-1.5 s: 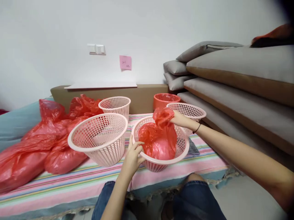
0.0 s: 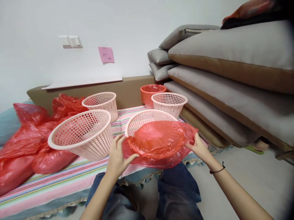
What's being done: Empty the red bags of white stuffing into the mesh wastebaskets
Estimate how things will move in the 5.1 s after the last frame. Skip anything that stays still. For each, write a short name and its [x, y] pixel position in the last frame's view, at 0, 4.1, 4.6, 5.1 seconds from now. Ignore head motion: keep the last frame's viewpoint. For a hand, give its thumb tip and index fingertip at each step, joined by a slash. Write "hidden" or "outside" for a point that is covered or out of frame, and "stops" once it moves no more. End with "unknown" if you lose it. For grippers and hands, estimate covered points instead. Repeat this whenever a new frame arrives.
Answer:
red plastic bag of white stuffing: [160, 143] [152, 136] stops
pink mesh wastebasket: [151, 127] [152, 142] stops
left hand: [134, 151]/[129, 139] [131, 140]/[131, 139] unknown
right hand: [182, 141]/[185, 128] [166, 138]/[164, 138] unknown

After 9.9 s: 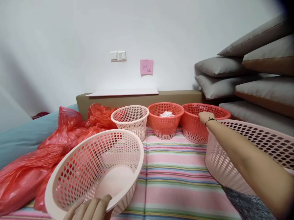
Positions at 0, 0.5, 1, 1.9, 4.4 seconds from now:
pink mesh wastebasket: [202, 123] [205, 116] [228, 105] hidden hidden
empty red plastic bag: [203, 118] [206, 109] [225, 97] outside outside
right hand: [202, 117]/[200, 119] [210, 103]/[210, 103] [220, 107]/[218, 109] unknown

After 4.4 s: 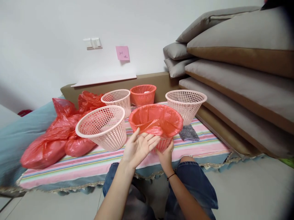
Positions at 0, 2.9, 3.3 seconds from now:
pink mesh wastebasket: [156, 128] [163, 126] [163, 126]
empty red plastic bag: [156, 121] [109, 143] [127, 157]
left hand: [142, 127]/[154, 127] outside [82, 169]/[85, 155]
right hand: [156, 146]/[172, 138] [122, 136]/[115, 136] unknown

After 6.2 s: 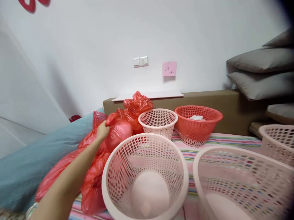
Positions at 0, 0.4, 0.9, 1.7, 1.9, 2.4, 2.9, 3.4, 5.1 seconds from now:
pink mesh wastebasket: [241, 186] [241, 186] outside hidden hidden hidden hidden hidden hidden
red plastic bag of white stuffing: [118, 131] [66, 100] outside outside outside outside hidden hidden outside
left hand: [111, 126]/[111, 124] [53, 51]/[32, 40] unknown

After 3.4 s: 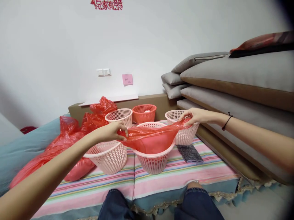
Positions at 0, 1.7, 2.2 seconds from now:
red plastic bag of white stuffing: [153, 139] [151, 125] [151, 126]
left hand: [126, 140]/[128, 138] [117, 116]/[126, 104] [114, 118]/[124, 103]
right hand: [184, 128]/[180, 124] [179, 107]/[171, 102] [180, 108]/[172, 104]

